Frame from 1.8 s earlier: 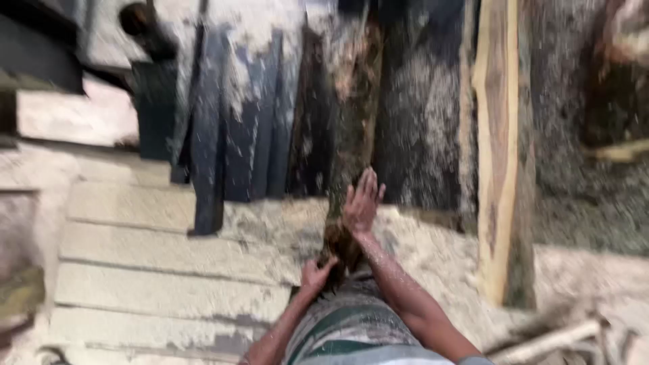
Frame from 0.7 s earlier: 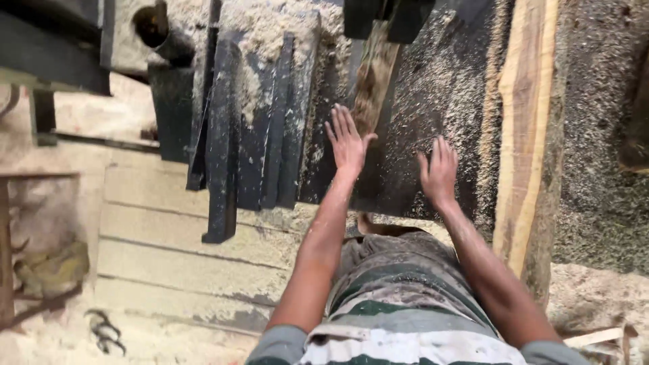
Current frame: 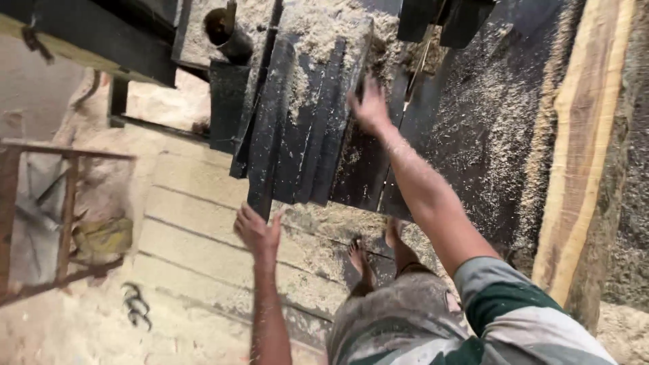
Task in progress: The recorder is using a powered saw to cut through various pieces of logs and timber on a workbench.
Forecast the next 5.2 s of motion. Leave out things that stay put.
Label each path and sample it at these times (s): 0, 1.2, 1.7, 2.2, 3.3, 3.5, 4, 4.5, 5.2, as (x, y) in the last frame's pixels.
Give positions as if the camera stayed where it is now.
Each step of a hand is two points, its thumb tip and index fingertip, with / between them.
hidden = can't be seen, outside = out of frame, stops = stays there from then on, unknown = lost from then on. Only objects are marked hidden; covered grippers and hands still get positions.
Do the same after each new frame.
narrow bark-edged timber: (430, 51) (459, 130) (418, 215) (381, 230) (414, 91) outside outside outside hidden
long split log with yellow sawn face: (588, 152) (588, 152) (588, 152) (588, 152) (588, 152) (561, 174) (571, 151) (487, 117) (393, 220)
dark metal spacer bar: (271, 127) (375, 106) stops
left hand: (277, 207)/(242, 199) (417, 241)/(416, 231) (352, 320)/(356, 315) (332, 334)/(338, 336) (374, 201)/(376, 208) (462, 251)/(459, 251) (541, 262)/(534, 271) (452, 241)/(429, 222) outside/(342, 339)
right hand: (349, 96)/(373, 76) (383, 229)/(380, 215) (393, 287)/(421, 268) (355, 286)/(389, 267) (583, 344)/(565, 340) (594, 299)/(578, 297) (580, 271)/(541, 281) (468, 216)/(481, 208) outside/(388, 336)

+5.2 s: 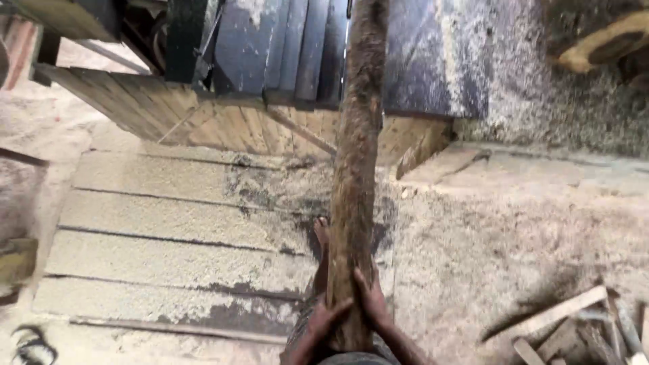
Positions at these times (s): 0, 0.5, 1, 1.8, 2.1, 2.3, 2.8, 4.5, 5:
long split log with yellow sawn face: (357, 162) (354, 169) (351, 128) (363, 69) (365, 56) (370, 43) (376, 21) (380, 9) (358, 108)
left hand: (349, 304)/(331, 292) (348, 301)/(344, 292) (352, 280)/(319, 240) (367, 182)/(333, 169) (371, 151)/(336, 137) (377, 106)/(342, 101) (362, 76)/(347, 73) (327, 145)/(321, 159) (343, 193)/(346, 201)
right hand: (358, 273)/(374, 260) (357, 274)/(370, 262) (352, 244)/(365, 235) (366, 157)/(377, 156) (369, 114)/(377, 118) (374, 89)/(385, 86) (391, 50)/(396, 46) (420, 318)/(420, 321) (398, 226)/(403, 221)

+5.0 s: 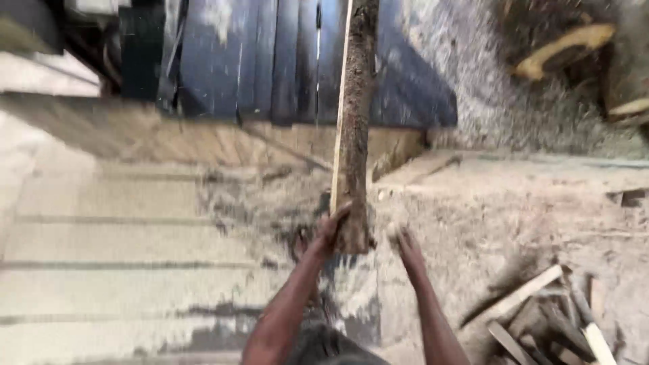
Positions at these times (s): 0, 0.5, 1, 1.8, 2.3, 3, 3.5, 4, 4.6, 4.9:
long split log with yellow sawn face: (354, 122) (321, 195) (319, 136) (315, 52) (322, 64) (319, 43) (315, 42) (356, 3) hidden hidden
thin bark slab offcut: hidden hidden hidden hidden hidden hidden hidden hidden (385, 79) (360, 92)
left hand: (347, 207)/(348, 214) (315, 333)/(313, 325) (305, 271)/(305, 269) (338, 192)/(295, 159) (341, 151)/(304, 123) (331, 91)/(297, 75) (300, 208)/(297, 211) (292, 211)/(286, 215) (304, 216)/(295, 216) (321, 213)/(318, 216)
right hand: (399, 233)/(401, 226) (325, 231)/(339, 213) (322, 181)/(337, 171) (300, 156)/(337, 147) (306, 118)/(337, 113) (332, 126)/(332, 117) (337, 86)/(332, 75) (359, 115)/(361, 95) (396, 146)/(419, 146) (331, 182)/(356, 175)

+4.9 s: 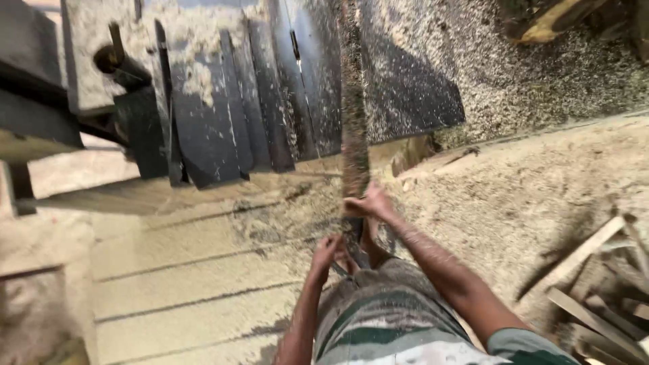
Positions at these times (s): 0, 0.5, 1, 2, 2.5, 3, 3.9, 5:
dark metal spacer bar: (270, 96) (270, 96) (270, 96) (270, 96) (270, 96) (270, 96) (270, 96) (292, 170)
thin bark slab offcut: (353, 106) (314, 114) (289, 91) (309, 128) (310, 77) (300, 61) hidden hidden
left hand: (341, 237)/(341, 238) (308, 229)/(304, 226) (265, 181)/(259, 173) (328, 203)/(337, 204) (325, 134)/(334, 139) (324, 165)/(324, 169) (339, 276)/(334, 291) (320, 246)/(315, 243)
right hand: (347, 201)/(371, 184) (297, 213)/(296, 199) (265, 126)/(276, 128) (343, 215)/(337, 182) (337, 139)/(339, 109) (387, 111)/(392, 98) (420, 193)/(428, 170) (394, 175)/(392, 167)

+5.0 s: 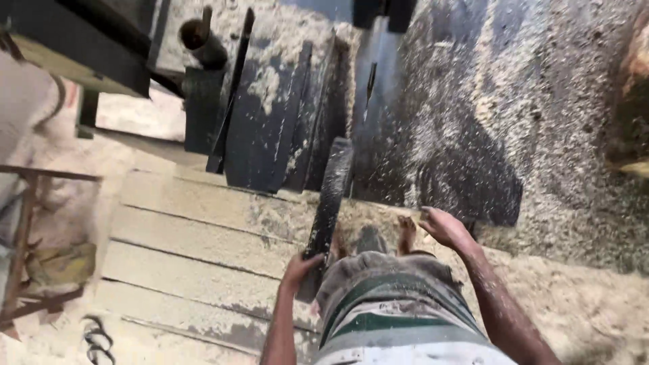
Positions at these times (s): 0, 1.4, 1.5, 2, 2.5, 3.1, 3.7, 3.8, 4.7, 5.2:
dark metal spacer bar: (327, 215) (233, 97) stops
slender dark mossy log: hidden hidden hidden hidden hidden (549, 41) (511, 57) (511, 53) (402, 152) (361, 197)
left hand: (321, 261)/(318, 253) (443, 207)/(435, 190) (481, 216)/(475, 197) (497, 223)/(488, 201) (432, 220)/(421, 206) (413, 222)/(406, 209) (412, 228)/(404, 219) (413, 228)/(405, 219) (359, 257)/(352, 218) (351, 326)/(346, 301)
right hand: (420, 225)/(422, 215) (609, 222)/(608, 227) (629, 227)/(629, 235) (551, 219)/(545, 210) (509, 208)/(504, 199) (630, 170)/(609, 162) (476, 161)/(527, 147) (476, 159)/(527, 144) (365, 223)/(357, 222) (333, 295)/(358, 276)

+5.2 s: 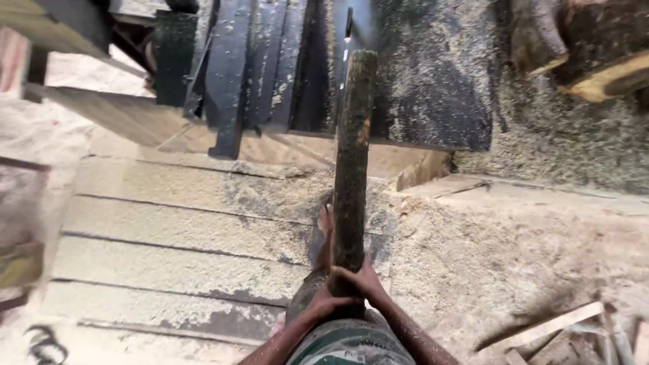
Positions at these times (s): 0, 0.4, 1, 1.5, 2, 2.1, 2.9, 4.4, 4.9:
slender dark mossy log: (353, 167) (345, 165) (340, 131) (344, 91) (348, 65) (347, 61) (347, 41) outside (397, 79)
left hand: (356, 299)/(346, 280) (348, 287)/(340, 267) (342, 252)/(333, 235) (342, 217)/(335, 210) (352, 164)/(343, 170) (353, 159)/(340, 166) (362, 89)/(329, 93) unknown
right hand: (336, 268)/(356, 251) (327, 256)/(348, 239) (322, 220)/(341, 208) (324, 184)/(342, 181) (334, 132)/(357, 130) (334, 127)/(357, 125) (363, 81)/(363, 86) (389, 126)/(396, 111) (417, 141)/(441, 139)

